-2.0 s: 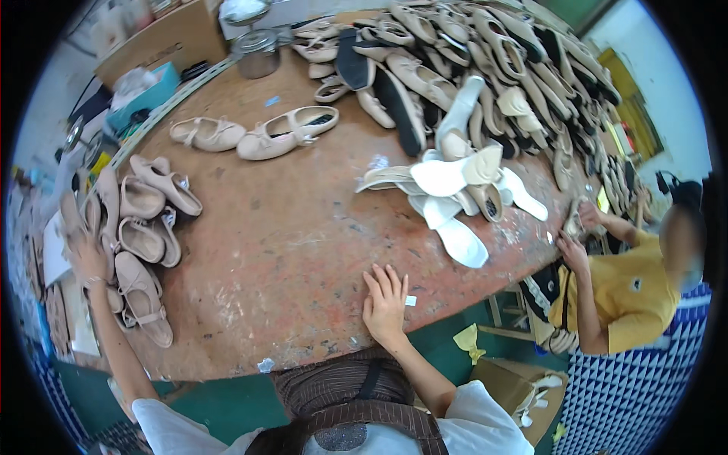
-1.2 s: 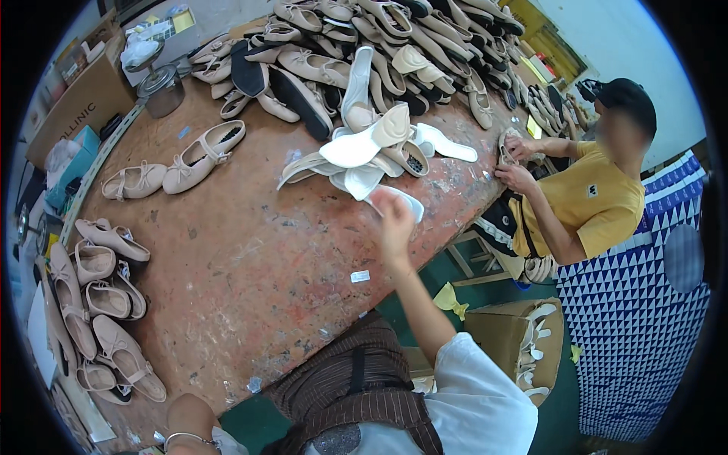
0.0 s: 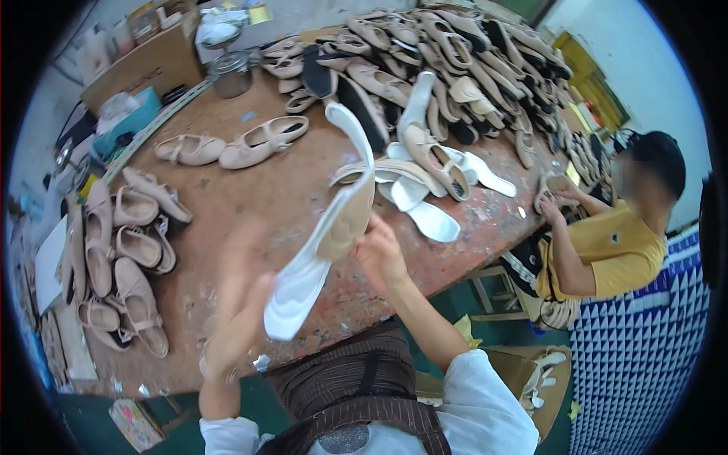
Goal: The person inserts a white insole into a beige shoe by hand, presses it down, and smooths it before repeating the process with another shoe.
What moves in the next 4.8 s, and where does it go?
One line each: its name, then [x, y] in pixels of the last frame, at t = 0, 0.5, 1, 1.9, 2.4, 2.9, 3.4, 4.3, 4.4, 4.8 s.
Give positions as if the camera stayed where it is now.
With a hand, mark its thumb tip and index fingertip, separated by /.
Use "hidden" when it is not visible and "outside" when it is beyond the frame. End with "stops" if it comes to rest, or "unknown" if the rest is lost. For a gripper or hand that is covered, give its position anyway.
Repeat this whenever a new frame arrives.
white insole with beige top: [318, 259] [368, 259] [412, 213] [445, 192] [396, 216] [390, 222] [383, 233] [309, 290] [304, 294] [273, 302]
white insole with beige top: [355, 188] [325, 296] [345, 259] [366, 184] stops
beige strap shoe with bow: [447, 42] [447, 42] [447, 42] [447, 42] [447, 42] [447, 42] [412, 55] [276, 305] stops
left hand: [251, 278]/[254, 255] [311, 270]/[318, 280] [323, 216]/[327, 229] [372, 134]/[368, 118] [343, 64]/[338, 53] [433, 62]/[415, 44] [384, 66]/[390, 75] [256, 323]/[227, 314] [261, 326]/[228, 312] [267, 328]/[229, 315]
right hand: [358, 235]/[352, 219] [371, 240]/[335, 241] [409, 226]/[386, 214] [450, 226]/[439, 219] [396, 238]/[378, 239] [387, 241]/[369, 232] [384, 238]/[361, 227] [339, 295]/[322, 281] [333, 299]/[315, 291] [296, 315]/[280, 309]

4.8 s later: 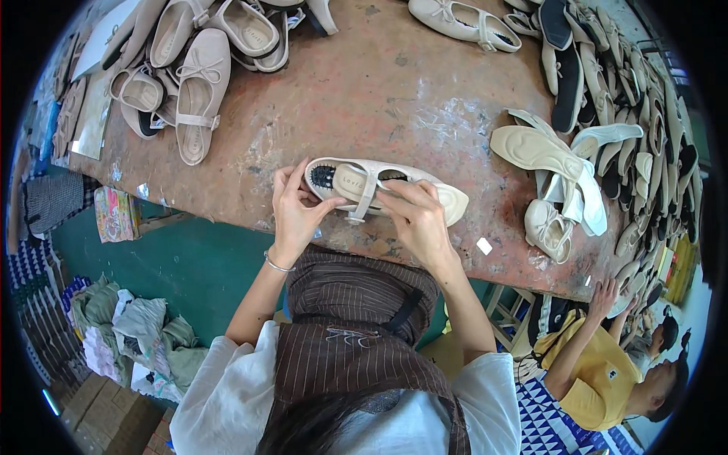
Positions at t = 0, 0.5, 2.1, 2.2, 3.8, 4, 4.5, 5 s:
white insole with beige top: [400, 195] [382, 189] [402, 163] [402, 162] hidden hidden hidden hidden
beige strap shoe with bow: [375, 188] [373, 184] [398, 169] [400, 169] [391, 152] [393, 151] [412, 142] [428, 169]
beige strap shoe with bow: [548, 231] [548, 231] [548, 231] [548, 231] [548, 231] [548, 231] [548, 231] [532, 228]
left hand: [343, 200]/[309, 158] [344, 205]/[314, 162] [360, 213]/[348, 221] [367, 218]/[354, 226] [380, 237]/[382, 212] [382, 231]/[387, 203] [401, 179]/[417, 137] [414, 211]/[430, 197]
right hand: [388, 211]/[379, 194] [372, 197]/[361, 189] [435, 146]/[444, 123] [442, 134]/[458, 110] [380, 156]/[387, 140] [379, 153]/[384, 143] [550, 250]/[562, 241] [539, 254]/[547, 252]

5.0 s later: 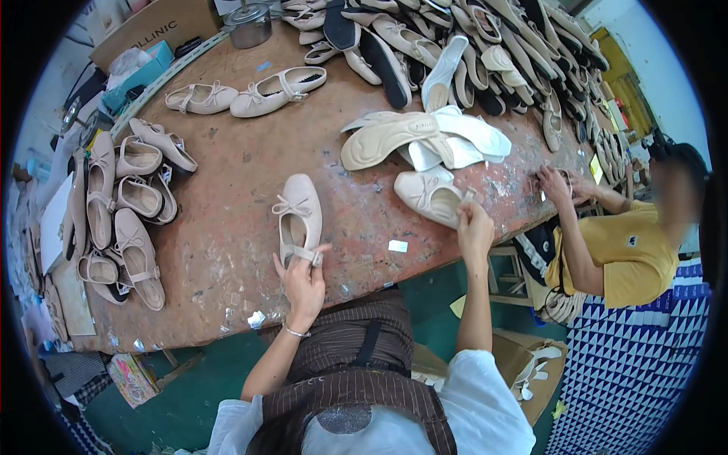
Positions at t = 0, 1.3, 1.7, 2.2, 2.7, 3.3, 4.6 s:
white insole with beige top: [389, 139] [386, 140] [366, 141] [378, 221] [375, 224] [369, 213] [337, 239]
beige strap shoe with bow: [300, 223] [88, 192] [70, 203] hidden hidden hidden hidden
beige strap shoe with bow: [433, 199] [93, 189] [82, 191] stops
beige strap shoe with bow: hidden [482, 18] [482, 18] [482, 18] [482, 18] [478, 18] [278, 255]
left hand: [320, 258]/[323, 240] [84, 220]/[81, 217] [79, 225]/[67, 225] [327, 44]/[325, 22] [463, 30]/[466, 35] [487, 35]/[481, 42] [253, 274]/[224, 261]
right hand: [461, 213]/[468, 206] [391, 143]/[412, 143] [369, 144]/[385, 128] [385, 207]/[365, 201] [391, 213]/[359, 206] [383, 198]/[353, 200] [333, 256]/[318, 242]

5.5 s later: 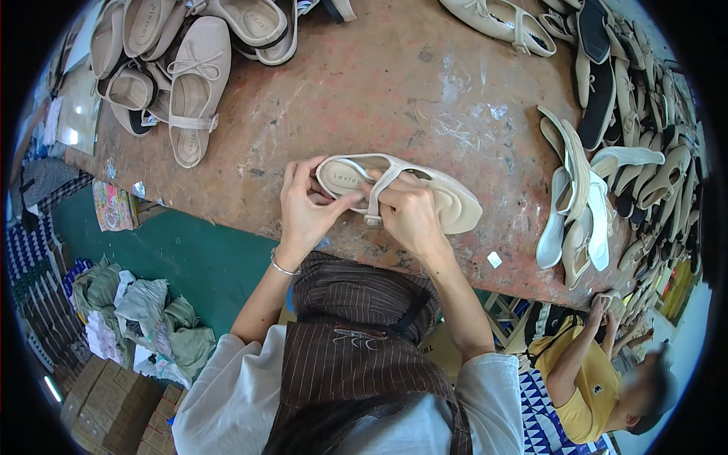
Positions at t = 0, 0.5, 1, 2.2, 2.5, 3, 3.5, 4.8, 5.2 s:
white insole with beige top: [398, 193] [402, 201] [421, 188] hidden hidden hidden hidden hidden hidden
beige strap shoe with bow: [390, 190] [392, 196] [422, 190] [434, 174] [416, 162] [450, 173] [510, 207] hidden hidden
beige strap shoe with bow: [577, 248] [577, 248] [577, 248] [577, 248] [577, 248] [577, 253] [493, 167] outside outside
white insole with beige top: hidden hidden hidden hidden hidden hidden hidden [570, 174] [640, 217]
left hand: [355, 194]/[330, 158] [337, 159]/[330, 162] [361, 208]/[353, 212] [405, 253]/[413, 231] [396, 246]/[402, 227] [448, 210]/[450, 167] [478, 256]/[466, 198] [479, 181]/[532, 145] [530, 194]/[562, 188]
right hand: [381, 202]/[367, 188] [367, 208]/[345, 184] [459, 164]/[471, 145] [428, 175]/[432, 159] [397, 161]/[410, 130] [566, 277]/[585, 273] [475, 274]/[483, 261] [548, 209]/[547, 190] [619, 215]/[625, 209]

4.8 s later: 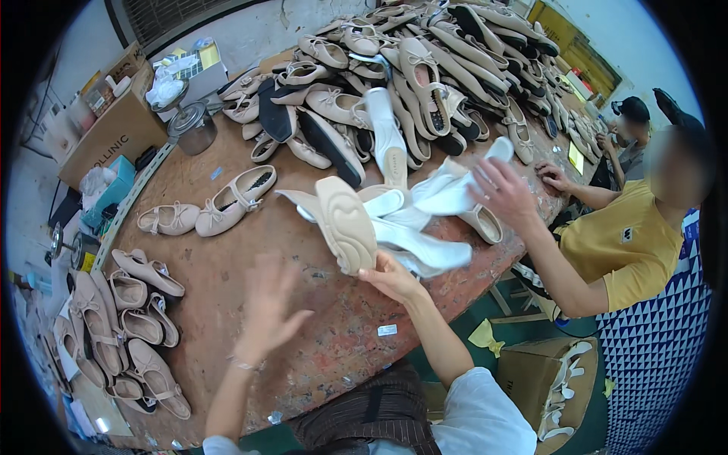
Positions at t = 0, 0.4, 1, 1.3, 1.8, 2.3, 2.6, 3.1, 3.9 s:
white insole with beige top: [346, 225] [428, 147] [261, 262] [394, 306] [363, 340] [293, 363] [280, 365] [278, 367] [283, 360]
beige strap shoe with bow: [424, 84] [424, 84] [295, 217] [269, 376] [259, 381] [260, 382] [260, 377] [267, 373] [265, 373]
left hand: [301, 311]/[289, 262] [370, 256]/[379, 223] [294, 288]/[294, 246] [268, 392]/[269, 339] [253, 388]/[228, 382] [265, 396]/[224, 379] [270, 397]/[236, 380] [256, 383]/[241, 379] [239, 382]/[240, 383]
right hand: [358, 267]/[350, 254] [410, 180]/[412, 168] [295, 338]/[279, 312] [399, 311]/[407, 264] [374, 320]/[343, 299] [298, 377]/[283, 376] [280, 377]/[270, 379] [272, 382]/[265, 382] [297, 379]/[288, 371]

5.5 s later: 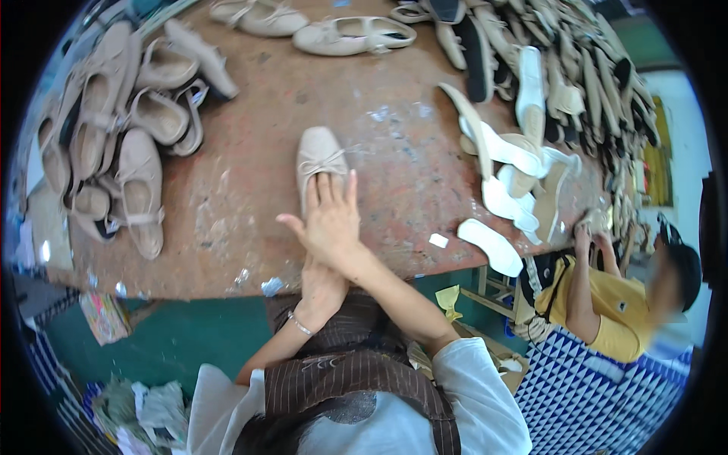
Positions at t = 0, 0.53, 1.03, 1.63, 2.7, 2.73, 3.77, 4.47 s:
beige strap shoe with bow: [322, 182] [246, 106] [67, 101] hidden hidden hidden hidden hidden
white insole with beige top: [470, 127] [483, 121] [456, 132] [563, 211] [435, 227] [437, 227] [398, 257] [355, 248]
beige strap shoe with bow: hidden hidden [566, 90] [556, 84] [321, 185] [321, 185] [310, 227] [303, 229]
white insole with beige top: hidden hidden hidden hidden [535, 148] [542, 160] [466, 188] [466, 188]
left hand: [347, 262]/[346, 241] [252, 179]/[246, 180] [59, 125]/[49, 118] [548, 101]/[551, 74] [418, 206]/[422, 202] [425, 210]/[428, 202] [291, 257]/[285, 253] [261, 271]/[263, 256]
right hand: [281, 202]/[317, 172] [483, 142]/[487, 139] [453, 157]/[464, 154] [540, 218]/[544, 214] [524, 219]/[523, 192] [531, 218]/[529, 193] [423, 223]/[409, 202] [362, 269]/[343, 254]

